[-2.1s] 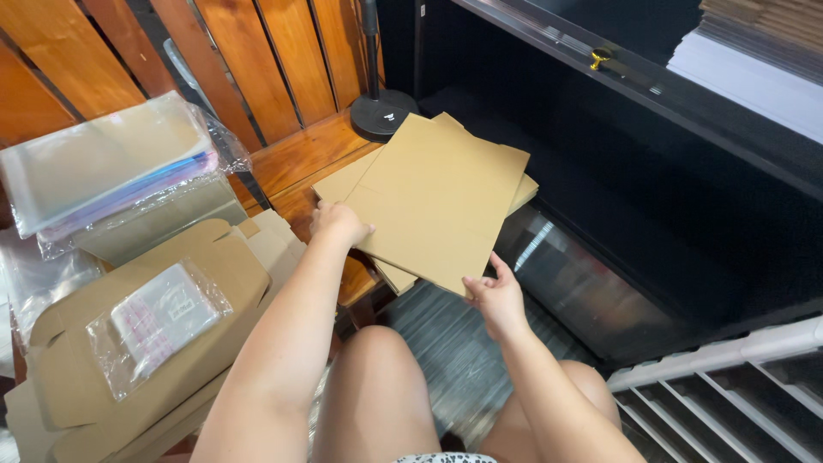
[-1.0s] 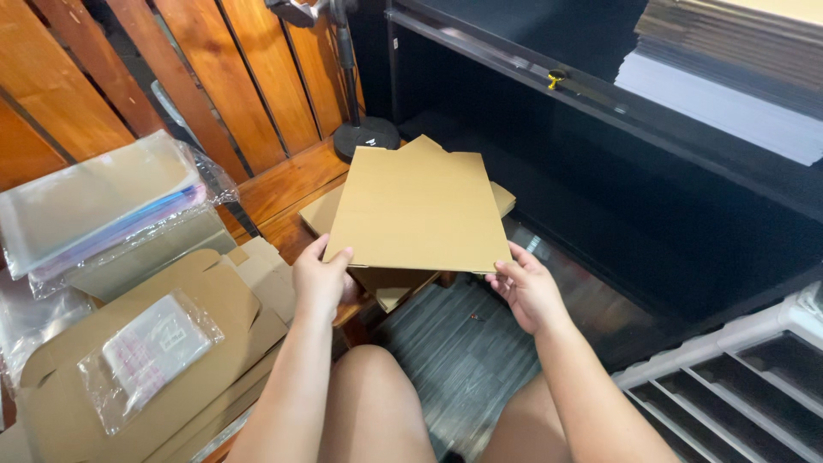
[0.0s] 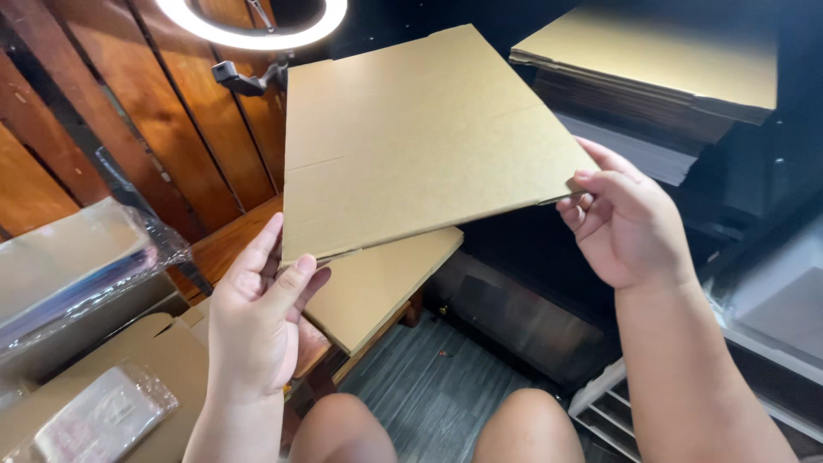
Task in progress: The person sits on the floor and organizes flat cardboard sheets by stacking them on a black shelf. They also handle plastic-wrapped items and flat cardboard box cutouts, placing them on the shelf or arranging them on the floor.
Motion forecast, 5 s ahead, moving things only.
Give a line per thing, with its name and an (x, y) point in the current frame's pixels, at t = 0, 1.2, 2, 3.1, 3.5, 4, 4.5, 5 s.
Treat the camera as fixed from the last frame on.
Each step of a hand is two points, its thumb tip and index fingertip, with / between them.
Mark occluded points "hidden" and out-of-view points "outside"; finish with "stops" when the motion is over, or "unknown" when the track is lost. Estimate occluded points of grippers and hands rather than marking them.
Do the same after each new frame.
flat brown cardboard sheet: (411, 135) (724, 30) (737, 17) (575, 63) stops
flat brown cardboard sheet: (379, 283) (379, 283) (379, 283) (379, 283) (379, 283) (379, 283) (379, 283) (350, 249)
left hand: (305, 262)/(280, 217) (505, 60)/(488, 55) (533, 46)/(516, 45) (409, 234)/(403, 220) (354, 319)/(343, 306) (352, 331)/(334, 314) (354, 330)/(336, 318) (286, 270)/(285, 272)
right hand: (580, 179)/(565, 140) (746, 129)/(779, 105) (752, 99)/(772, 83) (650, 197)/(652, 191) (489, 264)/(489, 258) (395, 323)/(394, 303) (376, 336)/(378, 314) (380, 330)/(379, 311)

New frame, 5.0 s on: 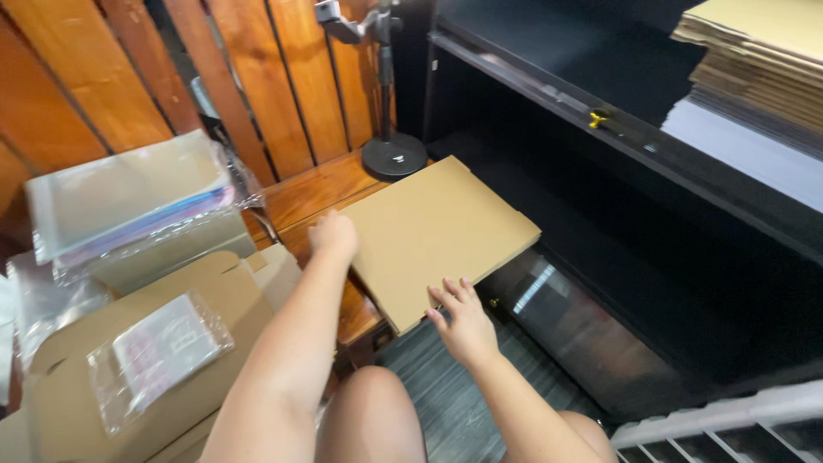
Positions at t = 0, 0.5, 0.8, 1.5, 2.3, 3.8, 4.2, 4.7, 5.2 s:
flat brown cardboard sheet: (433, 235) (449, 223) (444, 223) (442, 235) (460, 245) (448, 218) (499, 156) (607, 47) (648, 25)
left hand: (345, 229)/(343, 230) (349, 237)/(332, 224) (353, 237)/(327, 228) (350, 239)/(327, 225) (368, 267)/(342, 258) (363, 284)/(332, 256) (351, 249)/(322, 203) (451, 136)/(404, 72) (502, 151)/(438, 65)
right hand: (429, 312)/(431, 292) (437, 320)/(453, 301) (430, 318)/(446, 304) (435, 322)/(454, 308) (464, 324)/(493, 302) (528, 277)/(538, 251) (623, 214)/(623, 183) outside outside

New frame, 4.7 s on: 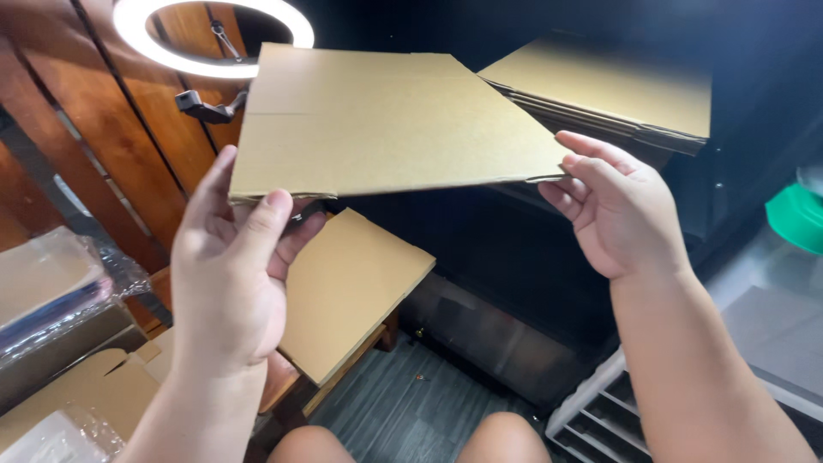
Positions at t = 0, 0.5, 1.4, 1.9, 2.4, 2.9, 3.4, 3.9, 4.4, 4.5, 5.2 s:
flat brown cardboard sheet: (379, 118) (396, 101) (586, 93) (600, 80) (604, 76) (605, 76) (580, 87) stops
left hand: (274, 198)/(234, 151) (296, 205)/(245, 147) (454, 99)/(448, 80) (481, 85)/(463, 69) (496, 75)/(479, 63) (499, 77)/(482, 67) (439, 205)/(422, 187) (321, 352)/(315, 340) (327, 364)/(318, 345) stops
right hand: (568, 160)/(560, 137) (621, 145)/(605, 119) (691, 161)/(710, 143) (674, 145)/(700, 124) (679, 132)/(699, 118) (684, 130)/(702, 118) (615, 215)/(624, 213) (445, 312)/(441, 308) (340, 371)/(340, 335) (336, 377)/(337, 341) (347, 388)/(339, 342)

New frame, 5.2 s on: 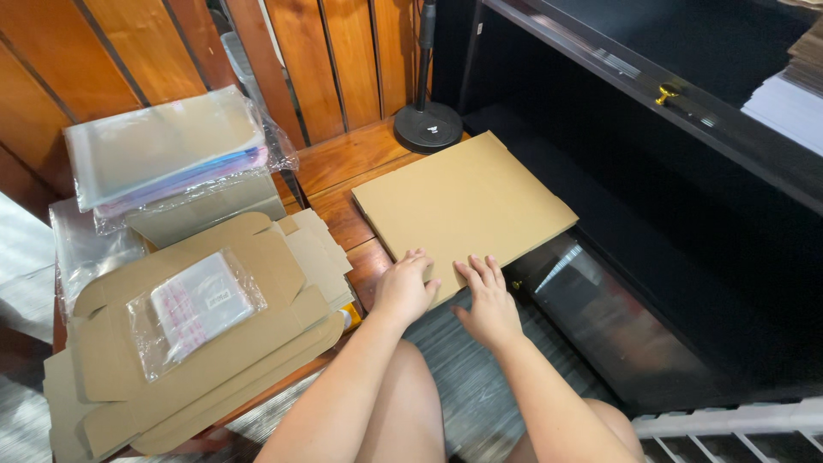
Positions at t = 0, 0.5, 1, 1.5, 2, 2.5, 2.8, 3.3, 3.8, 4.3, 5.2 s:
flat brown cardboard sheet: (463, 208) (463, 208) (479, 205) (476, 206) (481, 215) (493, 229) (492, 238) (487, 232) (486, 222) (513, 169) outside
left hand: (436, 283)/(431, 262) (438, 270)/(427, 257) (390, 196)/(382, 181) (396, 205)/(380, 185) (410, 237)/(388, 215) (426, 276)/(405, 252) (415, 278)/(397, 271) (416, 265)/(398, 244) (405, 267)/(384, 239) (385, 247)/(367, 198) (742, 121)/(656, 25)
right hand: (454, 311)/(457, 266) (454, 300)/(462, 270) (458, 300)/(477, 280) (460, 296)/(479, 282) (489, 301)/(517, 287) (530, 307)/(554, 290) (548, 306)/(567, 294) (555, 303)/(565, 287) (559, 292)/(570, 271) (633, 241)/(631, 212) outside

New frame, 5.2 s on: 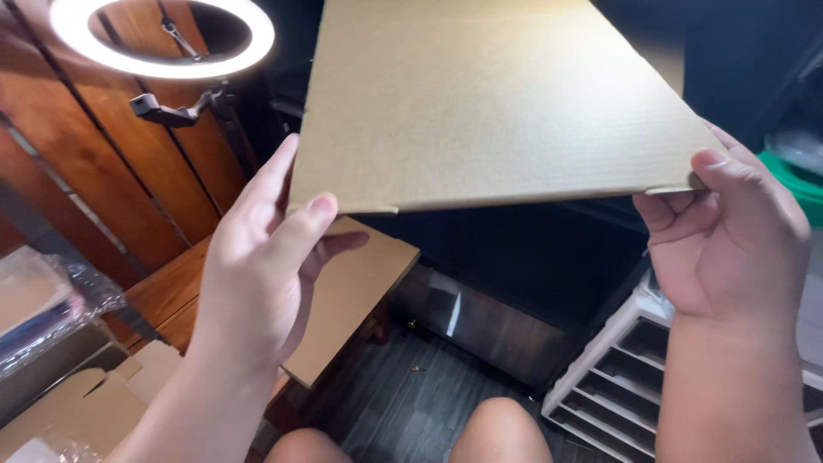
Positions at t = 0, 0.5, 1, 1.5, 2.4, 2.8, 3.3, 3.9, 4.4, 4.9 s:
flat brown cardboard sheet: (482, 90) (559, 63) (565, 64) (570, 53) (575, 53) (558, 61) stops
left hand: (321, 200)/(291, 144) (409, 91)/(400, 66) (427, 63)/(414, 65) (437, 50)/(426, 42) (460, 50)/(449, 44) (448, 76)/(418, 67) (326, 314)/(318, 300) (338, 375)/(309, 338) (336, 370)/(309, 344) (332, 371)/(305, 344)
right hand: (705, 162)/(667, 121) (680, 133)/(669, 108) (644, 116)/(677, 100) (644, 99)/(664, 84) (650, 88)/(671, 79) (668, 105)/(738, 67) (520, 242)/(518, 236) (344, 365)/(332, 328) (344, 378)/(329, 337) (340, 383)/(329, 339)

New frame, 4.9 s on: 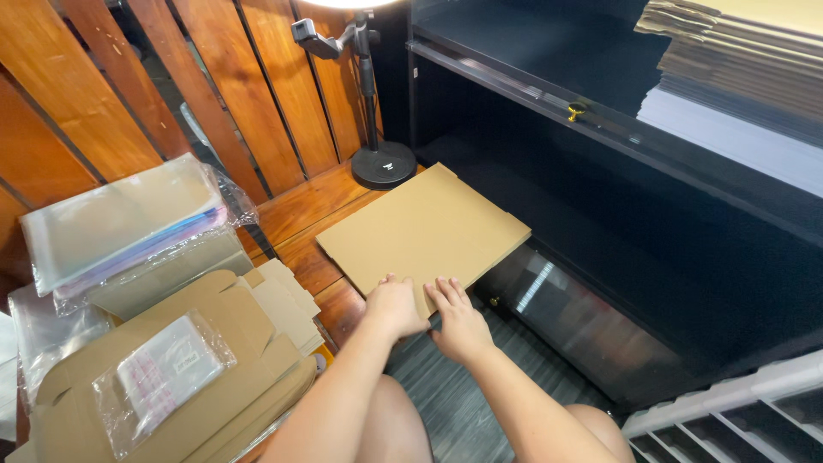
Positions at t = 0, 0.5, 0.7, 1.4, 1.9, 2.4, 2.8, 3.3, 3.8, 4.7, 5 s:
flat brown cardboard sheet: (423, 237) (427, 241) (424, 235) (425, 237) (431, 241) (450, 231) (467, 247) (472, 264) (470, 249) (624, 64) outside
left hand: (428, 322)/(405, 289) (341, 247)/(331, 235) (336, 249)/(325, 238) (334, 251)/(327, 240) (331, 256)/(319, 245) (360, 255)/(350, 240) (383, 285)/(373, 277) (392, 323)/(373, 293) (361, 307)/(351, 276) (380, 195)/(379, 122) (514, 50)/(491, 15)
right hand: (430, 334)/(427, 290) (435, 319)/(448, 297) (425, 319)/(454, 301) (436, 318)/(449, 307) (440, 314)/(457, 306) (459, 317)/(481, 302) (516, 318)/(526, 298) (531, 325)/(537, 307) (544, 302)/(541, 277) outside outside

